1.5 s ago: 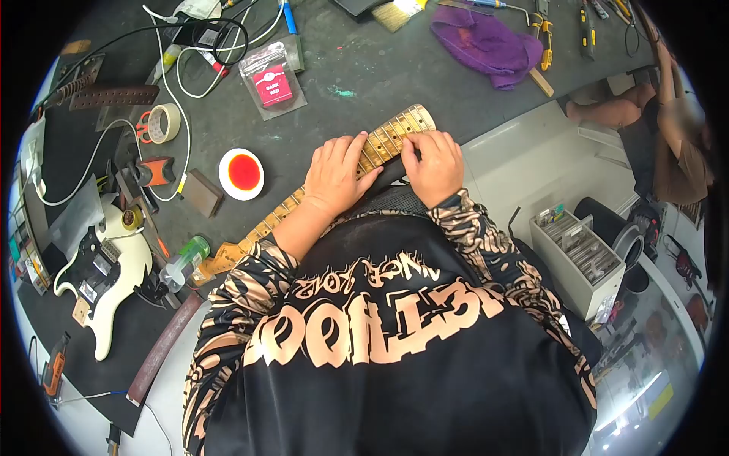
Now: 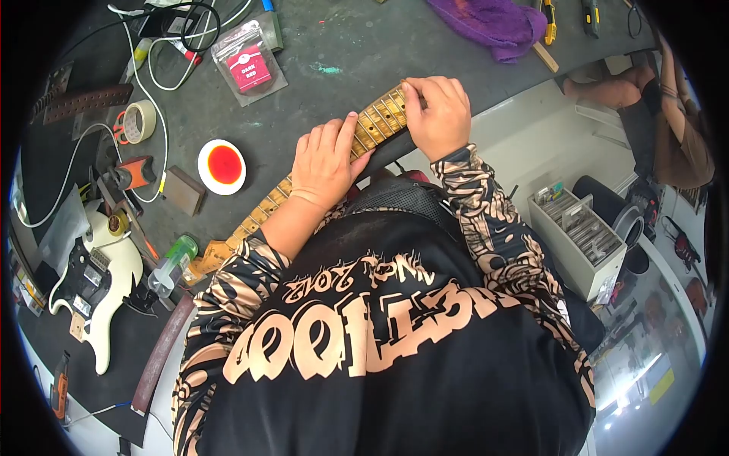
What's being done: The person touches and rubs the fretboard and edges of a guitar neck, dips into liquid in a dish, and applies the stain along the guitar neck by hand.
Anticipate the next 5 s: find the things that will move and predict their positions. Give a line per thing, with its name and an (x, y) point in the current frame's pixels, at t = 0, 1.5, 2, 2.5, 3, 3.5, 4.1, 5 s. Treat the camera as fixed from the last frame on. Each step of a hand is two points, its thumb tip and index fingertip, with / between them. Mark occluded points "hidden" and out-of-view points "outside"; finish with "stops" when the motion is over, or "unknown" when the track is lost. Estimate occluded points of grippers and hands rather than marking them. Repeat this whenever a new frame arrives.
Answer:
right hand: (409, 89)/(412, 88) (412, 101)/(415, 98) (404, 99)/(406, 96) (397, 105)/(400, 104) (395, 116)/(400, 115) (424, 97)/(424, 89) (428, 105)/(426, 97) (437, 115)/(435, 107)

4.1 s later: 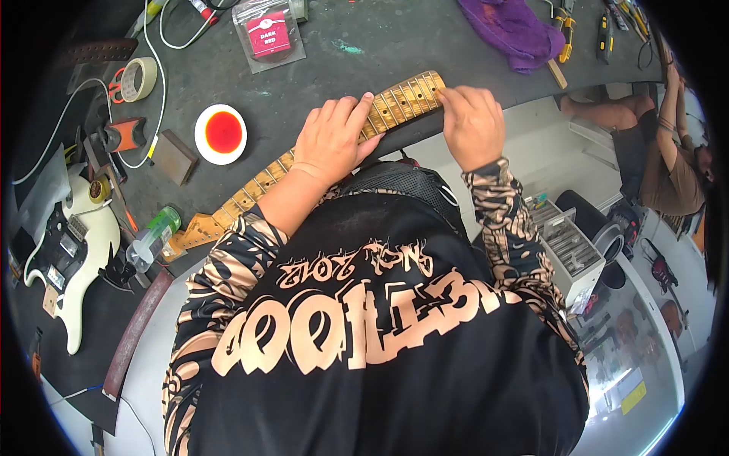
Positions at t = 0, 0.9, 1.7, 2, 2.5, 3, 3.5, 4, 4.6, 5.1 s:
wooden guitar neck: (290, 161) (290, 161) (290, 161) (290, 161) (290, 161) (290, 162) (289, 164) (254, 198) (270, 196) (270, 245)
right hand: (444, 99)/(444, 91) (451, 110)/(450, 101) (437, 77)/(435, 72) (445, 99)/(445, 92) (434, 75)/(435, 71) (423, 89)/(425, 85) (421, 90)/(421, 86) (450, 152)/(450, 148) (414, 226)/(417, 220) (282, 285)/(269, 285)

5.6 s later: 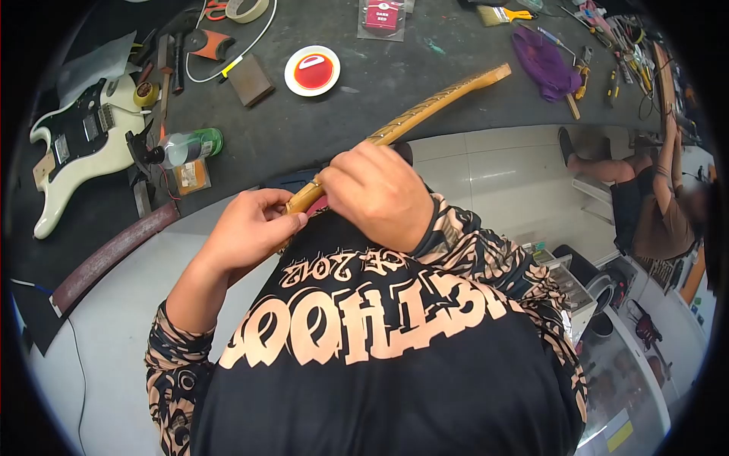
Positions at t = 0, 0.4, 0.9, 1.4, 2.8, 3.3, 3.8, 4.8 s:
wooden guitar neck: (378, 139) (365, 157) (380, 146) (400, 131) (392, 138) (374, 124) (373, 124) (371, 139)
left hand: (303, 219)/(301, 213) (308, 225)/(307, 217) (307, 228)/(306, 215) (301, 232)/(300, 217) (303, 229)/(290, 209) (284, 209)/(299, 187) (284, 208)/(300, 188) (278, 196)/(276, 169)
right hand: (335, 199)/(330, 184) (423, 123)/(424, 112) (440, 115)/(440, 106) (498, 77)/(497, 74) (534, 90)/(534, 89) (521, 105)/(521, 104) (496, 78)/(497, 77) (500, 144)/(500, 141)

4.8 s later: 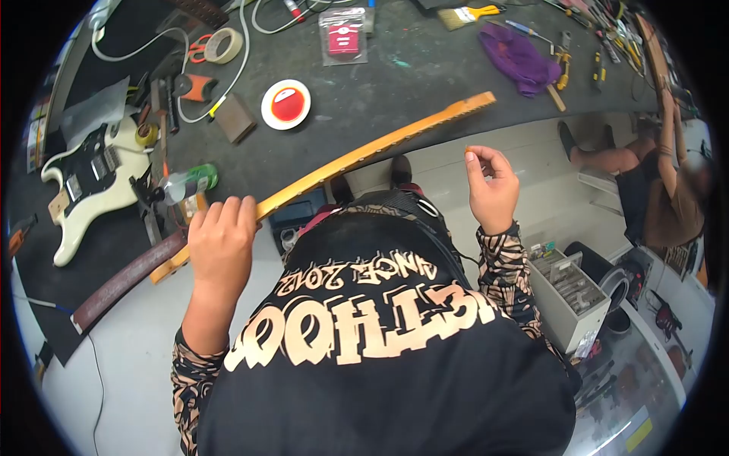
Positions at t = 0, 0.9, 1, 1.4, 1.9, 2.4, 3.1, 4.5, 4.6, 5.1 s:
wooden guitar neck: (333, 169) (307, 194) (307, 193) (315, 188) (324, 183) (344, 172) (352, 164) (371, 154) (375, 152) (386, 144)
left hand: (256, 228)/(249, 206) (250, 214)/(250, 216) stops
right hand: (466, 154)/(467, 150) (374, 174)/(374, 165) (396, 160)/(397, 150) (312, 224)/(299, 207) (435, 140)/(432, 132) (395, 167)/(386, 157) (416, 154)/(409, 144) (497, 113)/(497, 106) stops

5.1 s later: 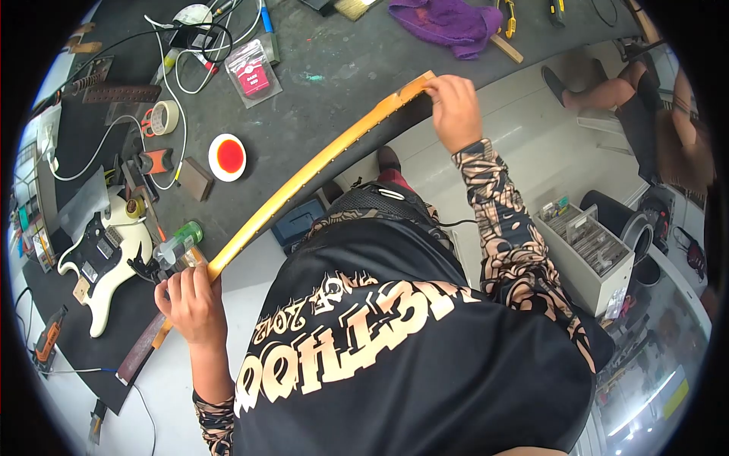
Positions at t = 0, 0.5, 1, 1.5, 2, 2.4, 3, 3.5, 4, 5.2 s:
wooden guitar neck: (294, 185) (304, 173) (258, 216) (208, 264) (205, 279) (237, 235) (259, 193) (247, 206) stops
left hand: (212, 274)/(200, 264) (215, 277)/(202, 265) (219, 275)/(206, 265) (217, 262)/(212, 256) (219, 261)/(219, 260) (240, 253)/(228, 243) (252, 234)/(236, 211) (247, 237)/(222, 217) (244, 230)/(214, 212) (241, 229)/(217, 215)
right hand: (428, 91)/(426, 84) (434, 83)/(434, 78) (355, 143)/(353, 134) (251, 236)/(243, 231) (230, 261)/(222, 257) (333, 141)/(337, 131) (310, 124)/(314, 116) (298, 166)/(307, 157) (246, 169)/(248, 163) (239, 154)/(244, 146)

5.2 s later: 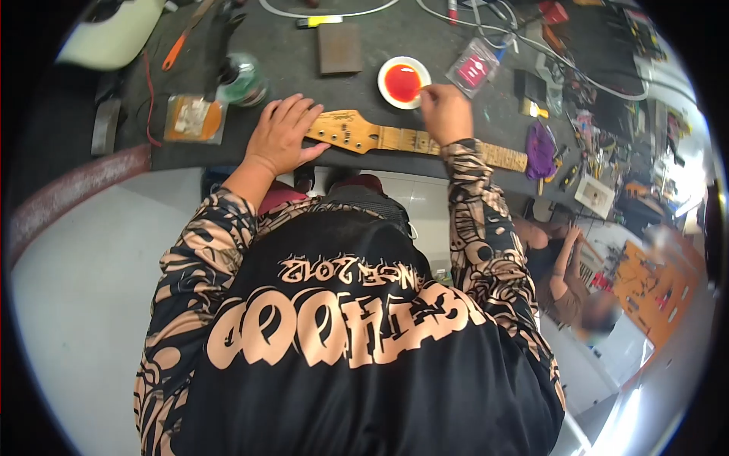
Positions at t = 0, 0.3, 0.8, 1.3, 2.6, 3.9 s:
right hand: (419, 96)/(424, 95) (412, 103)/(416, 101) (420, 100)/(423, 98) (420, 103)/(424, 99) (401, 149)/(401, 146) (380, 144)/(385, 140)

